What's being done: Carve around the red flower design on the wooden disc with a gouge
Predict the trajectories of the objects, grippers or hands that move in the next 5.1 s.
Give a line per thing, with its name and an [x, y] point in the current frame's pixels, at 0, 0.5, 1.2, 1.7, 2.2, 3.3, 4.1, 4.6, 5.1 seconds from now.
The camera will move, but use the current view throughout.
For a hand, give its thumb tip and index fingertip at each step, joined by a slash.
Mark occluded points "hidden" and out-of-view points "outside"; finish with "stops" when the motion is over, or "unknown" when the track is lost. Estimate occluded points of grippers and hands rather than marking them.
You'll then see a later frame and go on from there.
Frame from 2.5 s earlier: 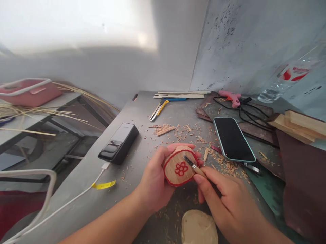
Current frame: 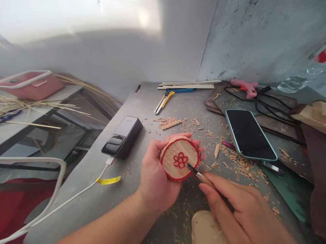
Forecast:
wooden disc with red flower design: [180, 159] [175, 154] [177, 154] [181, 152] [191, 165] [202, 179] stops
wooden-handled carving gouge: [208, 182] [207, 182] [208, 181] [231, 158] [266, 175] [240, 179] [237, 172] [221, 167] [229, 169]
left hand: [170, 139]/[186, 136] [162, 135]/[179, 126] [168, 133]/[184, 132] [174, 124]/[196, 129] [188, 142]/[208, 145] [210, 150]/[216, 164] [211, 152]/[214, 163] [210, 152]/[213, 168] [211, 152]/[214, 164]
right hand: [203, 187]/[197, 193] [202, 186]/[192, 186] [203, 183]/[196, 187] [232, 166]/[232, 157] [265, 163]/[258, 168] [220, 176]/[230, 187] [221, 165]/[234, 175] [208, 164]/[220, 165] [218, 160]/[228, 167]

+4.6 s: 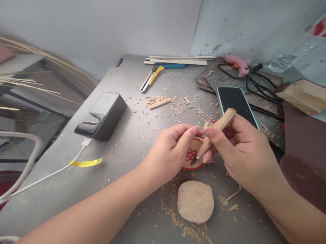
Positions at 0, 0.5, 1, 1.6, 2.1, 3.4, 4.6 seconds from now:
wooden-handled carving gouge: [211, 138] [220, 139] [224, 138] [230, 136] [215, 137] stops
right hand: [199, 136]/[210, 136] [209, 130]/[219, 137] unknown

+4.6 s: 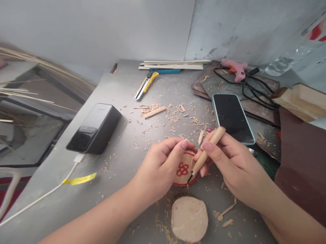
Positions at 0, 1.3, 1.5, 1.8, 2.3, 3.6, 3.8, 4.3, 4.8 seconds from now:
wooden disc with red flower design: [183, 168] [184, 170] [184, 169] [183, 169] [184, 170] [186, 173] [186, 174] [185, 174] [186, 171]
wooden-handled carving gouge: [205, 155] [218, 157] [225, 157] [219, 156] [209, 151] [240, 158] [241, 157] [226, 153] [231, 150]
left hand: [192, 140]/[196, 152] [192, 141]/[196, 153] [192, 141]/[197, 153] [190, 141]/[196, 154] [190, 142]/[194, 155] [196, 142]/[199, 154] [192, 141]/[199, 155] [193, 142]/[197, 155] [184, 158]/[196, 150]
right hand: [203, 142]/[203, 153] [210, 147]/[214, 155] [210, 146]/[216, 153] [205, 145]/[214, 153] [199, 139]/[207, 146] [223, 142]/[256, 148] [223, 140]/[257, 143] [219, 137]/[242, 139] [219, 144]/[229, 134]

